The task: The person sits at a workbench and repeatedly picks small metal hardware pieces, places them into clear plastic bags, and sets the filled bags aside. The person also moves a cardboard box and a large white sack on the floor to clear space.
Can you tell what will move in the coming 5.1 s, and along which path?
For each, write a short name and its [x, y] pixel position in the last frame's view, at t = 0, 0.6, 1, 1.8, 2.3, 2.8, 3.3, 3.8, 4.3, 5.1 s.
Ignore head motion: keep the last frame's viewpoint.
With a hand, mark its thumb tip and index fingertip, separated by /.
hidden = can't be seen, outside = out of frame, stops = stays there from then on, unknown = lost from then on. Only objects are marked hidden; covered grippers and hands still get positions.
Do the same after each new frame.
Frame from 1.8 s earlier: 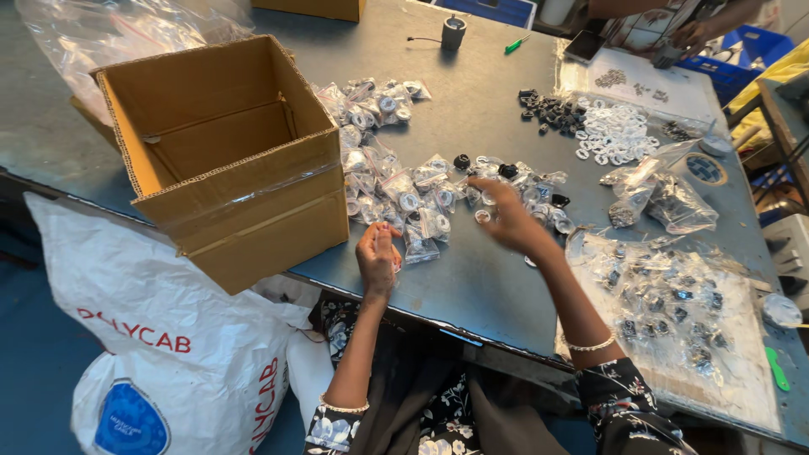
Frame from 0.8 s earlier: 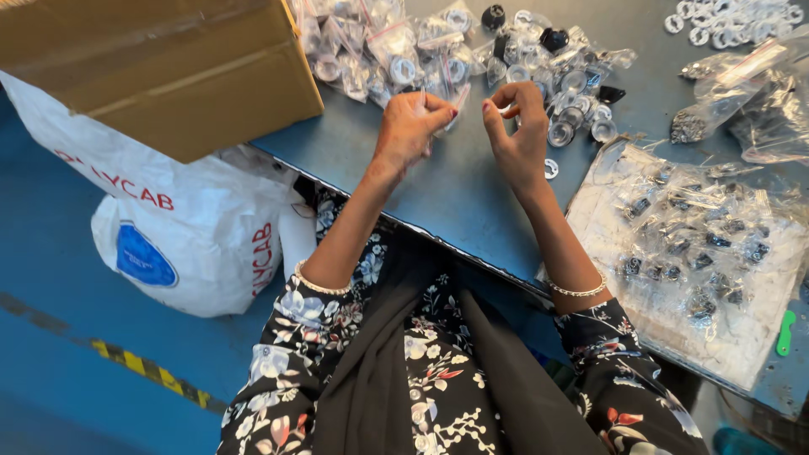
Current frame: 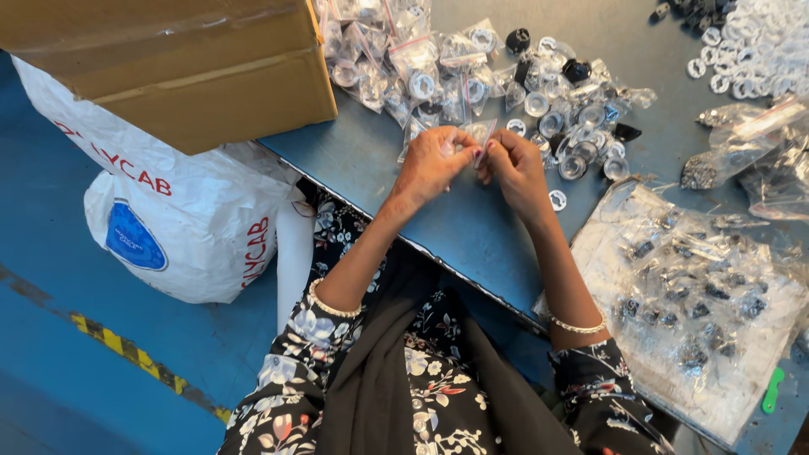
bunch of empty clear zip bags: hidden hidden hidden [453, 131] [447, 150] [436, 138] [452, 148] [489, 124] [525, 128] [522, 131]
small clear zip bag of parts: [477, 136] [468, 142] [470, 140] [482, 122] [484, 126] [497, 142] [508, 141] [540, 114] [573, 119] [571, 121]
left hand: [477, 149]/[472, 149] [472, 156]/[469, 158] [477, 156]/[468, 159] [476, 119]/[466, 115] [448, 105]/[470, 109] [472, 142]/[463, 137] [492, 155]/[490, 133] [520, 131]/[516, 110] [543, 132]/[542, 118] [541, 133]/[540, 121]
right hand: [492, 142]/[483, 158] [486, 145]/[476, 164] [486, 142]/[476, 162] [510, 134]/[496, 148] [508, 132]/[492, 126] [525, 121]/[521, 124] [536, 118]/[533, 123] [569, 110]/[564, 113] [616, 116]/[606, 110] [611, 124]/[594, 114]

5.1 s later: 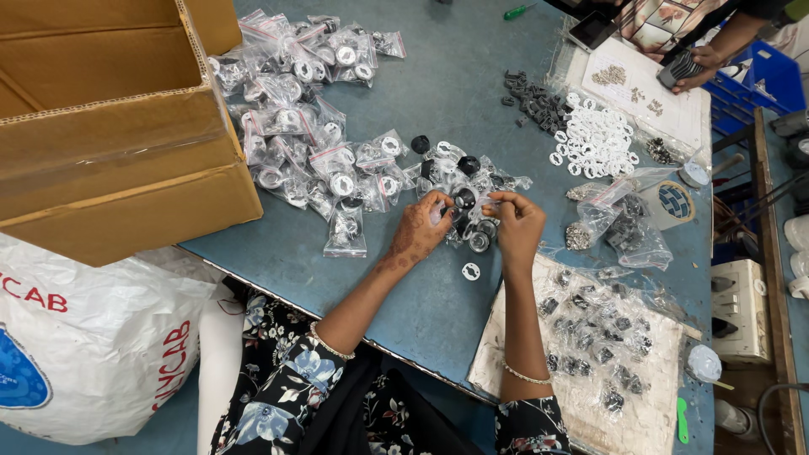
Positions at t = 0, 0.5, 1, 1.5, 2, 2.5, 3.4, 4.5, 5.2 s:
bunch of empty clear zip bags: [436, 212] [395, 195] [285, 264] [339, 296] [340, 283] [351, 288] [347, 289] [334, 271] [333, 270]
small clear zip bag of parts: [474, 201] [413, 202] hidden hidden hidden hidden hidden hidden hidden
small clear zip bag of parts: [345, 234] [345, 234] [346, 249] [375, 245] [373, 243] [358, 250] [361, 248] [357, 252] [365, 242]
left hand: [452, 213]/[449, 203] [412, 187]/[413, 177] [295, 254]/[301, 255] [342, 251]/[349, 252] [359, 255]/[361, 256] [371, 268]/[364, 271] [368, 264]/[363, 266] [342, 245]/[334, 245] [346, 242]/[339, 238]
right hand: [505, 201]/[491, 194] [415, 227]/[423, 183] [357, 269]/[344, 227] [372, 243]/[385, 231] [380, 242]/[392, 228] [371, 254]/[368, 264] [375, 253]/[369, 264] [382, 256]/[384, 270] [395, 232]/[376, 232]

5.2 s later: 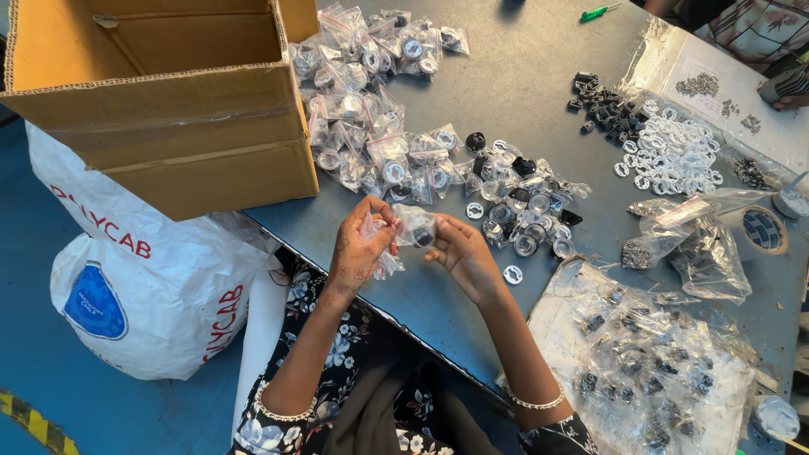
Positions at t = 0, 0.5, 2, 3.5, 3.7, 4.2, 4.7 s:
bunch of empty clear zip bags: [382, 250] [381, 249] [456, 221] [382, 239] [377, 236] [383, 244] [389, 257]
small clear zip bag of parts: [415, 227] [417, 225] [544, 207] hidden hidden hidden hidden
small clear zip bag of parts: [399, 191] [399, 191] [399, 191] [417, 221] [409, 222] stops
left hand: [397, 225]/[392, 220] [404, 236]/[403, 221] [474, 197]/[471, 193] [406, 208]/[401, 184] [401, 217]/[400, 210] [410, 219]/[407, 224] [415, 230]/[410, 235]
right hand: [444, 222]/[426, 220] [447, 224]/[437, 223] [563, 204]/[562, 203] [427, 213]/[425, 207] [426, 219]/[425, 212] [420, 223]/[413, 222] [416, 225]/[410, 229]

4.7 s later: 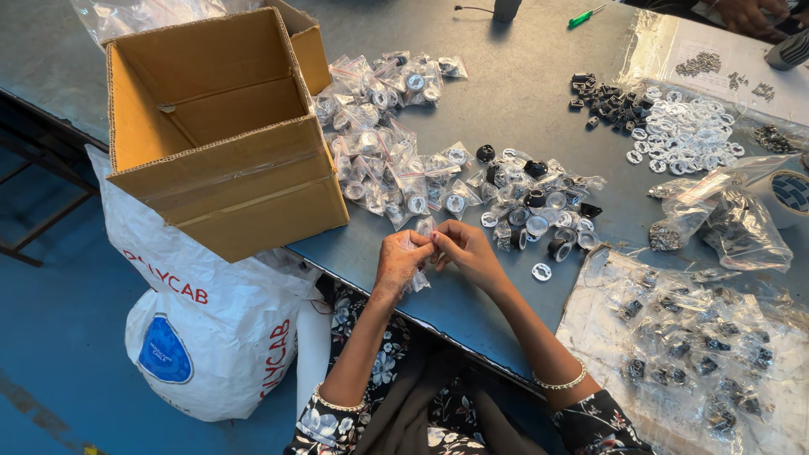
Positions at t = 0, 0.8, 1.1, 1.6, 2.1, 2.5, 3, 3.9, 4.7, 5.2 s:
bunch of empty clear zip bags: [416, 270] [409, 249] [401, 250] [407, 254] [480, 219] [492, 210] [492, 209] [492, 214] [494, 217] [445, 244]
small clear zip bag of parts: [426, 230] [424, 224] [431, 217] [443, 229] [518, 191] [532, 186] [537, 185] [535, 187] [560, 182] hidden
small clear zip bag of parts: [456, 200] [456, 200] [456, 200] [456, 200] [456, 200] [456, 200] [456, 200] [456, 200] [456, 200] [487, 216]
left hand: [436, 242]/[432, 247] [418, 227]/[410, 223] [412, 223]/[416, 217] [423, 233]/[421, 234] [500, 198]/[498, 200] [513, 190]/[514, 186] [515, 188]/[514, 188] [512, 198]/[508, 178] [504, 189]/[501, 168] [442, 230]/[452, 216]
right hand: [436, 237]/[431, 242] [452, 222]/[447, 238] [456, 220]/[442, 223] [462, 221]/[460, 232] [546, 187]/[543, 187] [558, 186]/[556, 183] [566, 183]/[560, 183] [547, 196]/[553, 176] [574, 185]/[570, 180] [478, 224]/[470, 206]

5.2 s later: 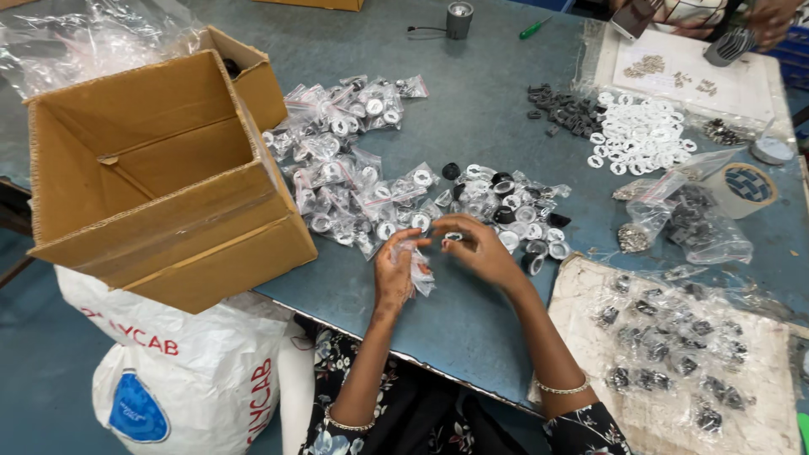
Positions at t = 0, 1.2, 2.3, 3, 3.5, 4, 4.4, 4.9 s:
bunch of empty clear zip bags: [416, 265] [401, 281] [405, 279] [408, 281] [417, 287] stops
small clear zip bag of parts: [450, 238] [417, 247] [412, 244] [413, 243] [420, 246] stops
left hand: [411, 252]/[419, 236] [410, 247]/[414, 243] [421, 253]/[418, 259] [424, 255]/[421, 257] [429, 260]/[426, 264] [418, 259]/[419, 270] [426, 264]/[419, 276] [432, 266]/[424, 270]
right hand: [444, 244]/[435, 226] [445, 239]/[439, 225] [419, 253]/[424, 254] [425, 252]/[424, 246] [431, 252]/[431, 254] [428, 258]/[427, 261] [425, 257]/[423, 260] [432, 256]/[433, 262]

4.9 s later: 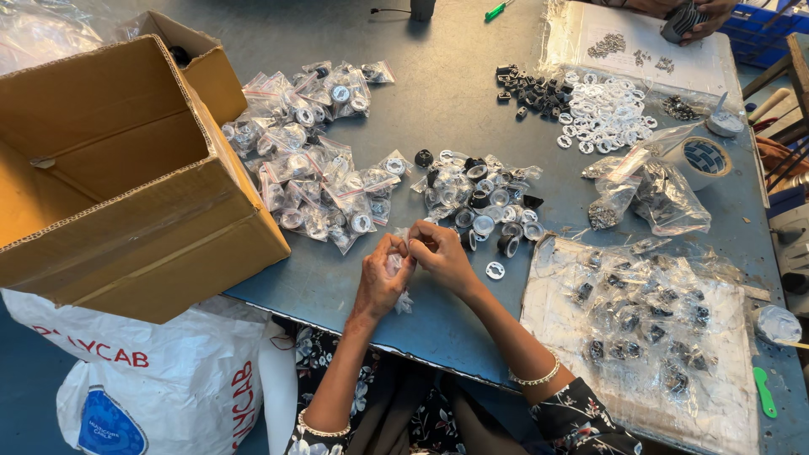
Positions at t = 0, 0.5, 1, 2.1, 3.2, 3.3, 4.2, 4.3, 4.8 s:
bunch of empty clear zip bags: [399, 282] [396, 280] [390, 269] [390, 273] [448, 196] [450, 198] stops
small clear zip bag of parts: [401, 239] [407, 242] [403, 239] [396, 237] [489, 191] [484, 193] [481, 190] [484, 194] [489, 193]
left hand: [412, 254]/[405, 258] [403, 249]/[405, 261] [403, 254]/[391, 250] [398, 248]/[395, 241] [468, 193]/[461, 185] [468, 196]/[460, 181] [474, 203]/[475, 189] stops
right hand: [413, 244]/[413, 250] [413, 245]/[418, 250] [413, 245]/[419, 244] [408, 238]/[410, 233] [520, 184]/[520, 182] [511, 187]/[507, 182] [500, 192]/[489, 203] [502, 193]/[494, 200] [510, 195]/[501, 199]

